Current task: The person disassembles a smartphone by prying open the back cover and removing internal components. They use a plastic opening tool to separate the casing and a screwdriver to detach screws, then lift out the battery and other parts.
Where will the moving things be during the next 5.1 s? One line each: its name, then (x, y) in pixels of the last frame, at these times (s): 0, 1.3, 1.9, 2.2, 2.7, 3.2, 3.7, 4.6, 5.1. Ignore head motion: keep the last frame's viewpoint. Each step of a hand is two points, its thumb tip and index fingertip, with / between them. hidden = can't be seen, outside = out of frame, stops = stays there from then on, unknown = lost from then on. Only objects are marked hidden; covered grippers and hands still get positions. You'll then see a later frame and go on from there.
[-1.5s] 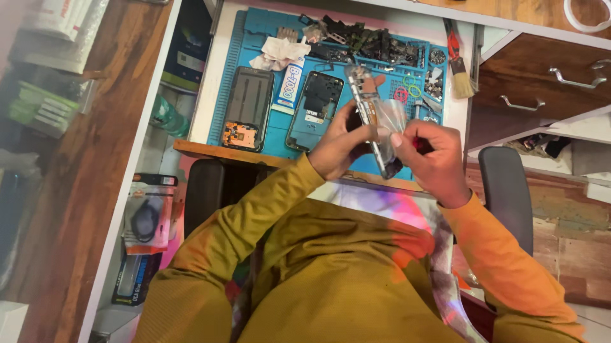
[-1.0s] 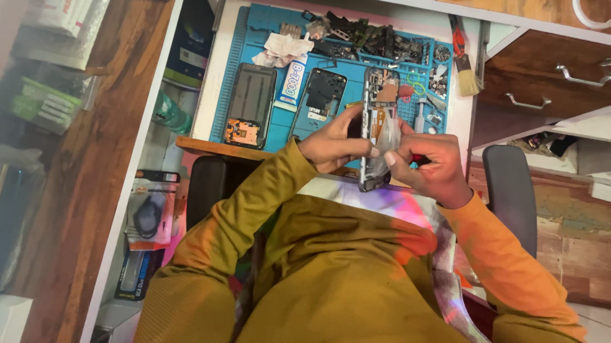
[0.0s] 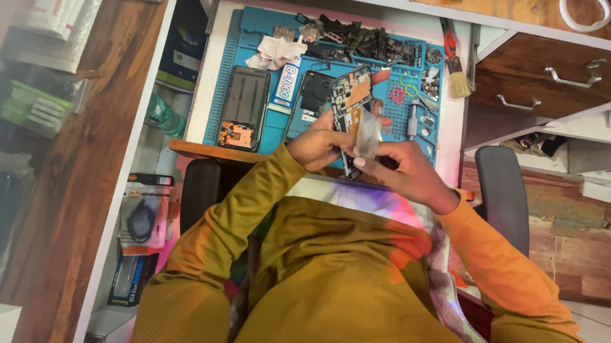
opened smartphone chassis: (355, 120) (342, 122) (345, 123) (345, 127) (348, 131) (350, 134) (350, 133) (351, 131) (346, 129)
clear plastic film: (367, 133) (349, 136) (354, 137) (358, 136) (360, 143) stops
left hand: (352, 152)/(378, 77) (338, 137)/(366, 87) (343, 143)/(368, 88) (351, 143)/(371, 90) (358, 145)/(376, 96) (366, 140)/(379, 100) (366, 147)/(379, 100) (365, 144)/(379, 97) (361, 143)/(372, 94)
right hand: (357, 163)/(361, 169) (353, 167)/(360, 160) (361, 160)/(366, 130) (366, 157)/(362, 143) (365, 158)/(365, 137) (363, 155)/(368, 135) (358, 160)/(361, 131) (363, 160)/(372, 132) (368, 165)/(371, 148)

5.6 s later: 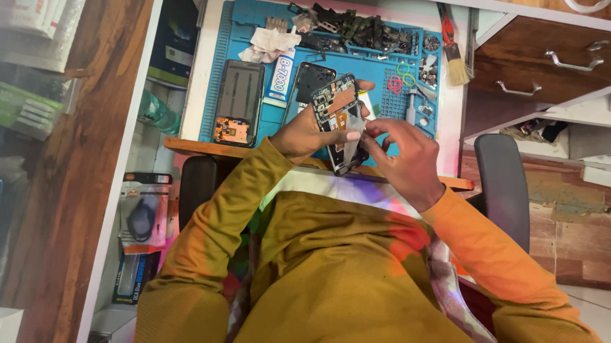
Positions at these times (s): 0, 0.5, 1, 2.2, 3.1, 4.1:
right hand: (364, 138)/(370, 126) (367, 140)/(372, 127) (369, 136)/(367, 126) (365, 146)/(367, 121) (364, 144)/(358, 130) (356, 138)/(355, 116)

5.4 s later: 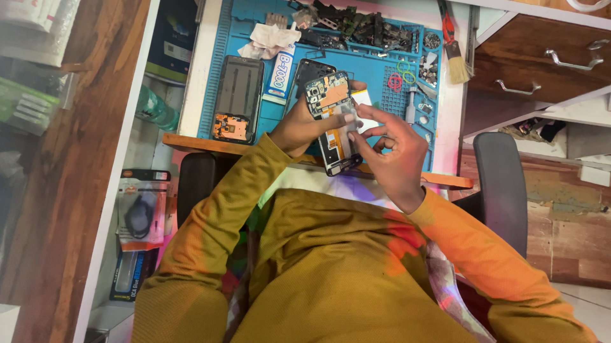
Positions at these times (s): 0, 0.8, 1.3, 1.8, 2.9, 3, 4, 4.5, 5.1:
opened smartphone chassis: (335, 122) (333, 124) (328, 121) (332, 117) (334, 119) (338, 125) (361, 122) (357, 127) (356, 128)
clear plastic film: (347, 131) (344, 132) (340, 129) (345, 126) (344, 127) (348, 135) (371, 130) (365, 134) (365, 136)
red-handled screwdriver: hidden hidden hidden hidden hidden hidden (394, 133) (385, 142) (385, 145)
left hand: (348, 119)/(358, 87) (348, 118)/(354, 89) (343, 120)/(344, 88) (345, 114)/(342, 80) (301, 80)/(351, 68) (307, 84)/(358, 75) (348, 103)/(345, 91) (349, 112)/(348, 102) (338, 111)/(347, 102)
right hand: (354, 136)/(362, 105) (351, 138)/(360, 111) (351, 146)/(357, 119) (356, 141)/(351, 132) (375, 128)/(368, 138) (392, 120)/(397, 127) (371, 133)/(370, 115) (364, 140)/(365, 123) (364, 141)/(366, 119)

